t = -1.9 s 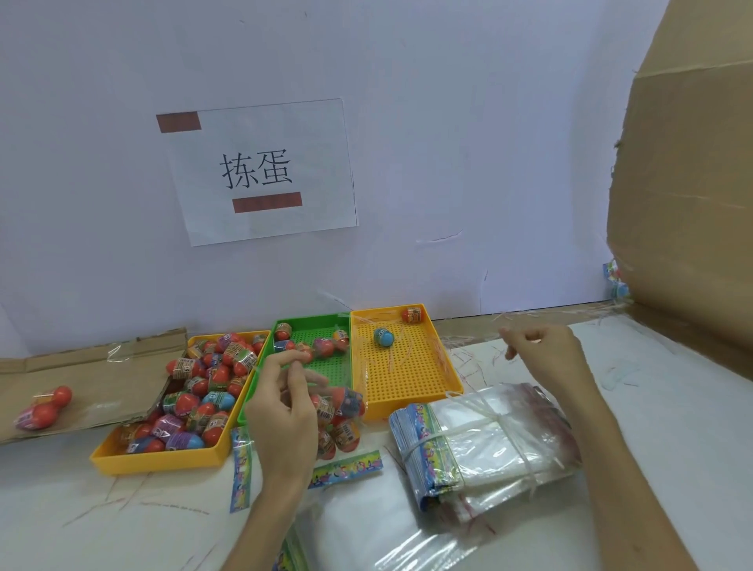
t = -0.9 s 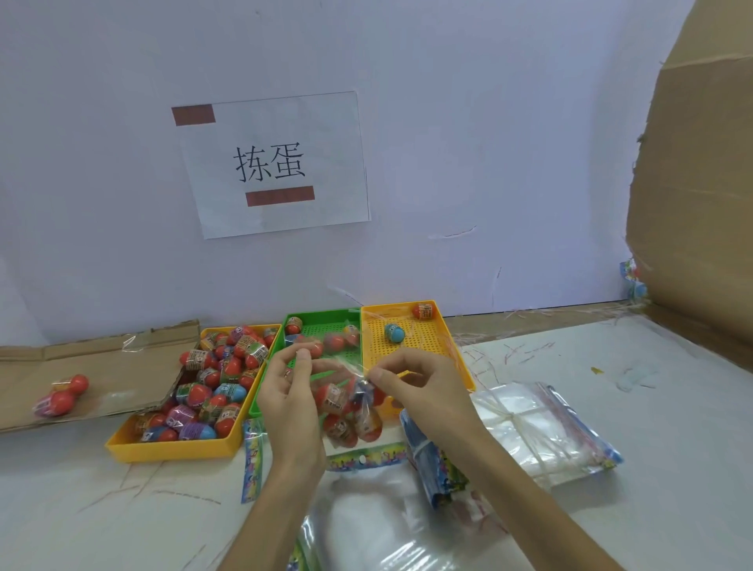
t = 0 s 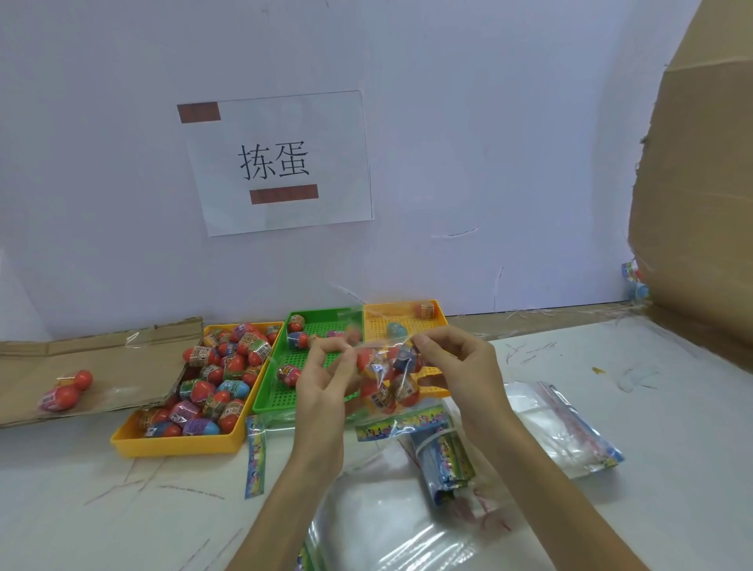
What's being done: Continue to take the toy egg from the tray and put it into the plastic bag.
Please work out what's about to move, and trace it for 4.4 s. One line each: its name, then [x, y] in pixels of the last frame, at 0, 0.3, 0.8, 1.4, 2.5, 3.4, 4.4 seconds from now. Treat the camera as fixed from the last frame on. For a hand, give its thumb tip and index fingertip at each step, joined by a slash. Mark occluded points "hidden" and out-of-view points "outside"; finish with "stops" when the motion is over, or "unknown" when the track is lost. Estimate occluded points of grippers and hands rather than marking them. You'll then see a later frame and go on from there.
clear plastic bag filled with toy eggs: [388, 378] [418, 350] [400, 398] [412, 421] [354, 356] [347, 377] [376, 403]
left hand: [357, 347]/[358, 354] [379, 365]/[382, 373] [366, 371]/[362, 387] [379, 377]/[376, 389] [325, 337]/[352, 330] [345, 346]/[349, 336] [362, 351]/[378, 347]
right hand: [417, 336]/[412, 344] [450, 321]/[445, 326] [452, 315]/[465, 283] [425, 364]/[429, 377] [380, 378]/[390, 377] [386, 361]/[390, 361] [382, 361]/[390, 354]

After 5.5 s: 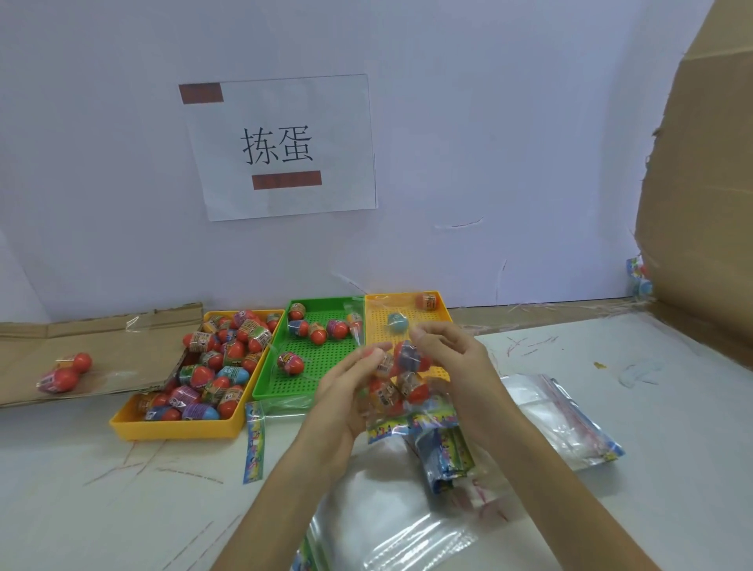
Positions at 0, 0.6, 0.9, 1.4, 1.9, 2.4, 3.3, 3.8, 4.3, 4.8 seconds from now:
clear plastic bag filled with toy eggs: [399, 379] [401, 383] [406, 385] [405, 389] [407, 391] [402, 365] [397, 381] [405, 386] [411, 389] [408, 383]
left hand: [385, 352]/[398, 345] [383, 349]/[394, 336] [384, 353]/[397, 344] [391, 361]/[391, 357] [384, 361]/[378, 367] [389, 350]/[389, 325] [384, 371]/[384, 317] [376, 346]/[379, 351] [373, 365]/[367, 377] [368, 358]/[363, 372]
right hand: [406, 334]/[408, 338] [410, 338]/[389, 328] [414, 337]/[397, 339] [412, 346]/[401, 345] [422, 356]/[441, 357] [430, 356]/[445, 360] [426, 356]/[432, 368] [428, 359]/[441, 365] stops

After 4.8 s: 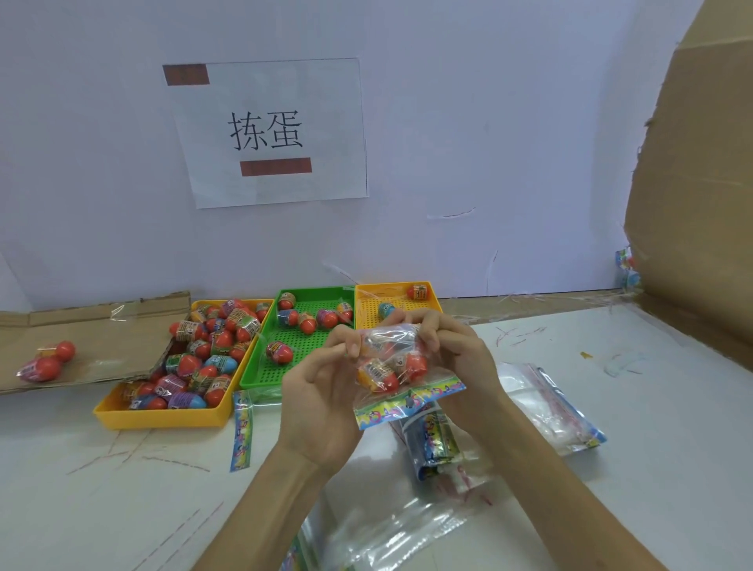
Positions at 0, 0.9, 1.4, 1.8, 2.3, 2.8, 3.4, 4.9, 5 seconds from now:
clear plastic bag filled with toy eggs: [395, 371] [362, 337] [368, 347] [370, 343] [371, 343] [375, 346] [377, 345] [368, 337] [381, 341]
left hand: [355, 346]/[350, 360] [338, 333]/[343, 296] [374, 353]/[365, 307] [382, 357]/[372, 313] [382, 360]/[375, 314] [390, 381]/[383, 314] [367, 350]/[371, 326] [348, 357]/[344, 320] [347, 361]/[353, 315]
right hand: [417, 353]/[429, 350] [420, 347]/[388, 323] [419, 316]/[407, 284] [382, 337]/[359, 330] [372, 344]/[382, 308] [364, 354]/[386, 306] [395, 325]/[397, 289] [397, 333]/[395, 333] [406, 330]/[402, 328]

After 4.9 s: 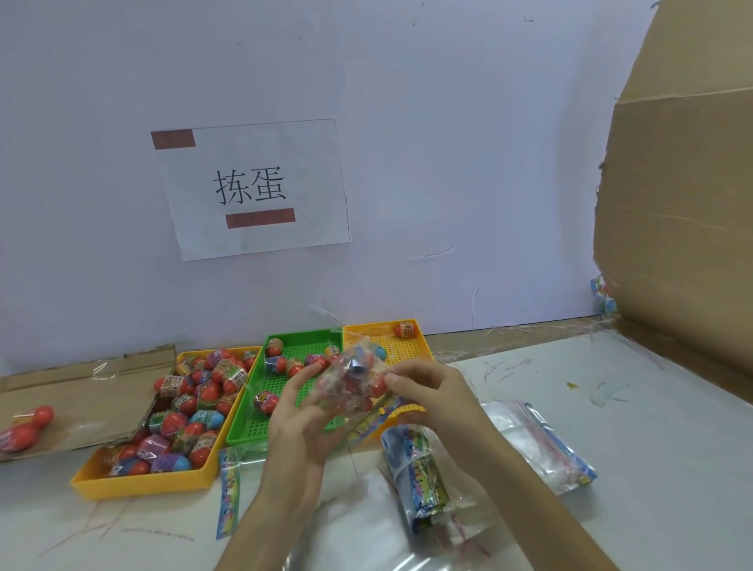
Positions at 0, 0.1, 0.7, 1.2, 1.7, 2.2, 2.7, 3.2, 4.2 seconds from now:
clear plastic bag filled with toy eggs: [355, 384] [368, 387] [364, 409] [359, 412] [368, 406] [370, 411] [375, 418] [381, 420] [382, 441]
left hand: [336, 406]/[331, 367] [334, 411]/[339, 363] [345, 382]/[347, 376] [332, 381]/[336, 366] [347, 383]/[348, 358] [339, 380]/[350, 373] [356, 385]/[362, 370] [362, 392]/[369, 380] [363, 391]/[356, 380]
right hand: [383, 378]/[382, 379] [392, 375]/[388, 373] [383, 374]/[377, 377] [388, 361]/[377, 370] [390, 371]/[386, 370] [393, 358]/[389, 362] [370, 382]/[376, 382] [379, 375]/[381, 378] [385, 406]/[376, 391]

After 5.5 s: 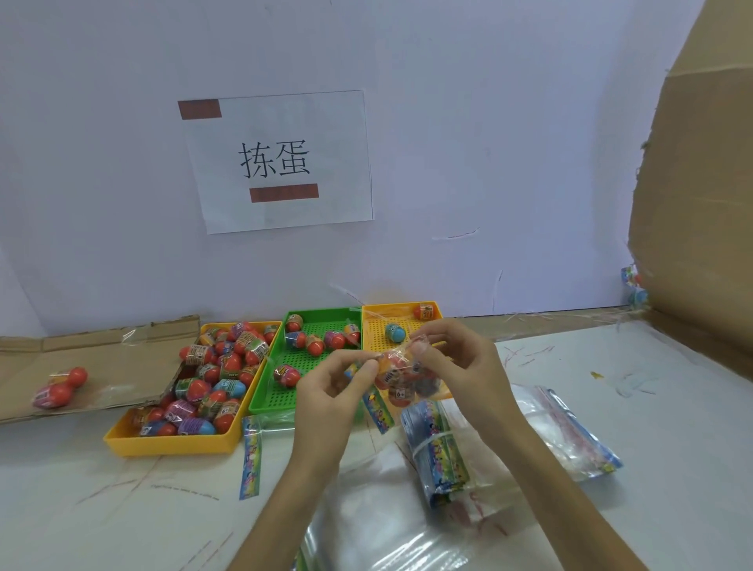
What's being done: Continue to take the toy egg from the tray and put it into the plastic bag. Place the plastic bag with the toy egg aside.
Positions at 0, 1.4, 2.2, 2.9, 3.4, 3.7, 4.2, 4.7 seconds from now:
clear plastic bag filled with toy eggs: [404, 379] [384, 397] [383, 401] [414, 341] [634, 255] hidden hidden hidden
left hand: [373, 361]/[382, 359] [372, 362]/[381, 363] [377, 365]/[381, 368] [301, 352]/[323, 352] [305, 360]/[324, 363] [364, 371]/[379, 385] [392, 422]/[386, 430] [388, 451]/[380, 449]
right hand: [413, 343]/[412, 338] [400, 358]/[398, 358] [391, 364]/[392, 365] [440, 333]/[443, 332] [552, 261]/[547, 266] [498, 306]/[485, 299] [410, 365]/[405, 371] [415, 353]/[411, 360]

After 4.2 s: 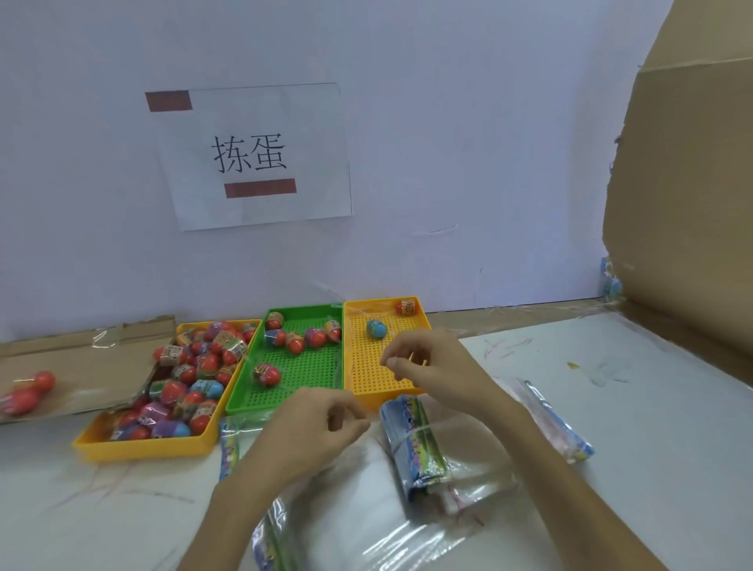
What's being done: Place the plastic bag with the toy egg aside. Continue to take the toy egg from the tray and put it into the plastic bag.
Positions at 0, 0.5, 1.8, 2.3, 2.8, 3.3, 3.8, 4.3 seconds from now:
empty clear bag with colorful header: [341, 500] [342, 503] [311, 346] [263, 363] [217, 378] [330, 393] [342, 416] [370, 383]
second empty clear bag with colorful header: hidden hidden [318, 362] [331, 467] [324, 504] [317, 493] stops
left hand: [371, 418]/[365, 426] [368, 446]/[360, 445] [277, 349]/[278, 338] unknown
right hand: [389, 360]/[383, 367] [394, 348]/[390, 356] [364, 360]/[377, 359] [347, 416]/[349, 396] [324, 468]/[311, 461] [357, 344]/[345, 351] [354, 367]/[349, 369] [377, 348]/[391, 351]

